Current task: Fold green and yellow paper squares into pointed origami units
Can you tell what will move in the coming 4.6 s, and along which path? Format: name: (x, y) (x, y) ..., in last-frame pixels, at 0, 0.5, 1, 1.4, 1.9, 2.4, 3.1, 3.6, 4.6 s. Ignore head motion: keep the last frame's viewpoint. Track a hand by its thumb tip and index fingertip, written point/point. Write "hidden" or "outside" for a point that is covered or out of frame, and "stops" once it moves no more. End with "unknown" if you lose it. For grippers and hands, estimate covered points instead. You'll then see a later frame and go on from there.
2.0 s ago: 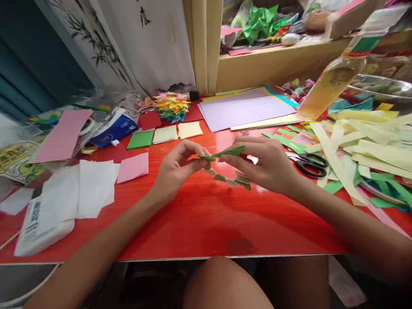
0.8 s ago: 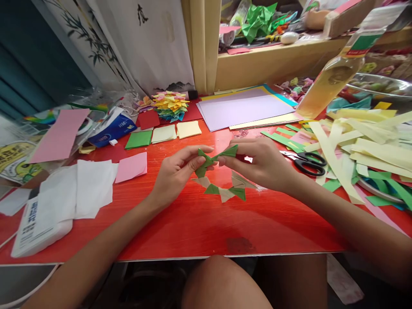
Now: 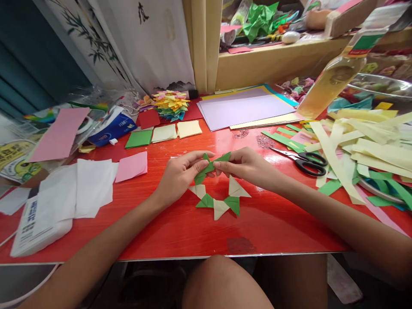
green and pale yellow origami star ring: (218, 184) (218, 183) (210, 156) (214, 162) (214, 163) (214, 163) (219, 171) (216, 176) (203, 161)
left hand: (209, 161)/(215, 154) (210, 163)/(214, 159) (199, 151)/(196, 142) (204, 159)/(206, 157) (203, 160)/(206, 158) (203, 162)/(206, 160) (208, 158)/(212, 162) (209, 161)/(211, 169) (195, 147)/(195, 153)
right hand: (216, 164)/(217, 176) (214, 162)/(215, 173) (225, 146)/(215, 148) (224, 154)/(217, 155) (223, 157)/(217, 157) (225, 160)/(218, 159) (219, 156)/(213, 152) (216, 158)/(214, 164) (231, 138)/(223, 142)

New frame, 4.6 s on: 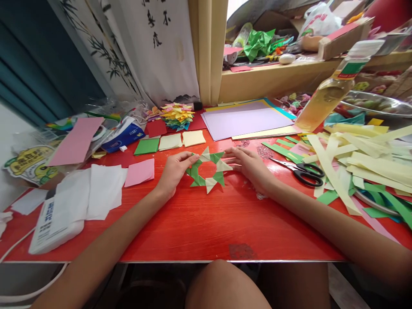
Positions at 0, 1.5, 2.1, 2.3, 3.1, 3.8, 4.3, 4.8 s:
left hand: (201, 157)/(200, 162) (154, 98)/(154, 100) (155, 153)/(158, 139) (153, 153)/(155, 142) (148, 146)/(156, 143) (153, 151)/(156, 147) (149, 146)/(149, 147) (147, 144)/(154, 141)
right hand: (233, 149)/(226, 153) (229, 159)/(226, 156) (225, 165)/(222, 163) (224, 165)/(221, 164) (224, 167)/(220, 166) (223, 169)/(219, 168) stops

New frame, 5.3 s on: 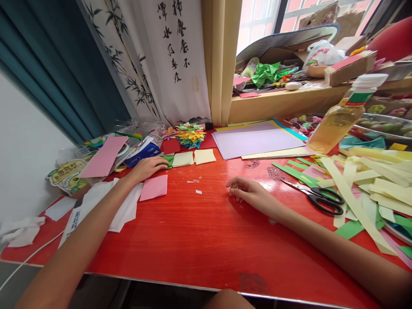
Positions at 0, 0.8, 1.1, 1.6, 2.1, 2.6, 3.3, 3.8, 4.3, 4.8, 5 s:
bunch of green paper squares: (167, 160) (199, 169) (229, 183) (227, 182) (226, 190) (224, 192) stops
left hand: (167, 165)/(170, 164) (192, 157)/(185, 162) (218, 176)/(217, 181) (214, 179)/(209, 164) (209, 171)/(213, 177) (168, 169)/(170, 161) (166, 162)/(168, 160) (167, 164)/(168, 164) (184, 167)/(184, 155) (183, 158)/(184, 158) (183, 156)/(183, 158)
right hand: (232, 189)/(228, 189) (230, 189)/(224, 184) (234, 182)/(228, 183) (236, 182)/(228, 180) (233, 187)/(224, 183) (232, 190)/(227, 190) stops

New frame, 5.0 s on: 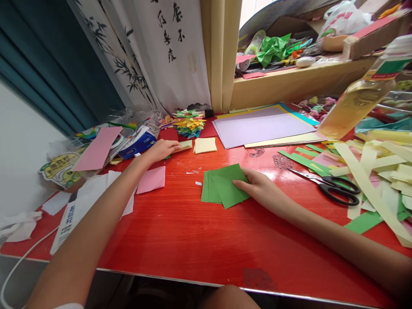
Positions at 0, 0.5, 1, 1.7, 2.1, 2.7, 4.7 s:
bunch of green paper squares: (225, 185) (225, 186) (225, 186) (225, 186) (224, 186) (225, 186) (231, 191)
left hand: (181, 146)/(181, 149) (180, 150)/(182, 151) (165, 159)/(168, 153) (162, 153)/(163, 154) (164, 154)/(158, 155) (163, 154)/(159, 158) unknown

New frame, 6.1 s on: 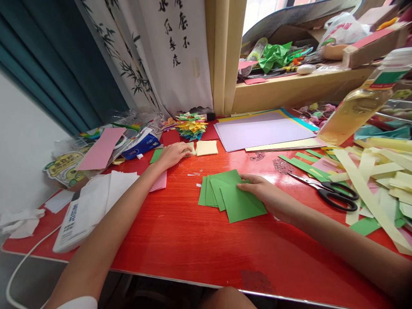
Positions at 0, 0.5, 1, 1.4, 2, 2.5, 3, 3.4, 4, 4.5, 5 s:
bunch of green paper squares: (232, 195) (232, 194) (232, 195) (232, 195) (231, 195) (232, 195) (231, 195) (244, 180) (233, 160) (232, 163) (234, 171)
bunch of pale yellow paper squares: (191, 149) (191, 149) (191, 149) (191, 149) (191, 149) (190, 149) (187, 143) hidden (254, 184) (248, 184) (248, 188)
left hand: (191, 152)/(193, 152) (190, 153)/(192, 152) (187, 150)/(189, 146) (190, 153)/(191, 148) (190, 154)/(191, 148) (187, 150)/(190, 150) (184, 141)/(185, 144) (209, 146)/(205, 149) (229, 172)/(218, 154) (232, 180)/(230, 166) (227, 182)/(230, 159)
right hand: (236, 184)/(232, 177) (236, 184)/(231, 176) (236, 184)/(231, 176) (236, 184)/(231, 176) (236, 185)/(230, 177) (236, 184)/(231, 177) (236, 185)/(229, 177) (247, 171)/(240, 164) (248, 171)/(244, 160) (243, 176)/(240, 158) (243, 180)/(238, 160)

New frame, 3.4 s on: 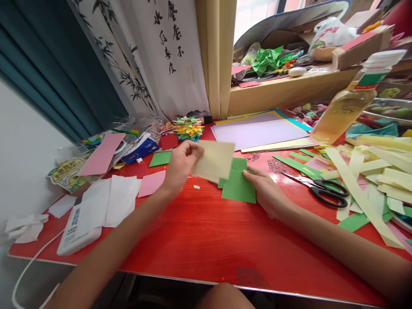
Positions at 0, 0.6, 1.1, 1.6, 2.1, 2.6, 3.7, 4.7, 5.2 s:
bunch of green paper squares: (239, 180) (228, 161) (226, 164) (227, 172) (228, 172) (230, 172) (230, 175) (223, 175) (218, 180)
bunch of pale yellow paper squares: (214, 160) (234, 183) (231, 183) (228, 183) (229, 184) (230, 184) hidden hidden hidden
left hand: (203, 149)/(200, 152) (223, 173)/(213, 157) (226, 180)/(224, 167) (222, 183)/(223, 161) (221, 183)/(226, 170) (222, 185)/(232, 172) (225, 190)/(226, 181) (223, 189)/(223, 166) (210, 171)/(216, 165)
right hand: (241, 172)/(235, 165) (242, 172)/(238, 162) (236, 177)/(234, 160) (236, 180)/(231, 161) (236, 179)/(234, 172) (237, 183)/(235, 163) (239, 171)/(236, 160) (235, 183)/(233, 154) (230, 185)/(224, 170)

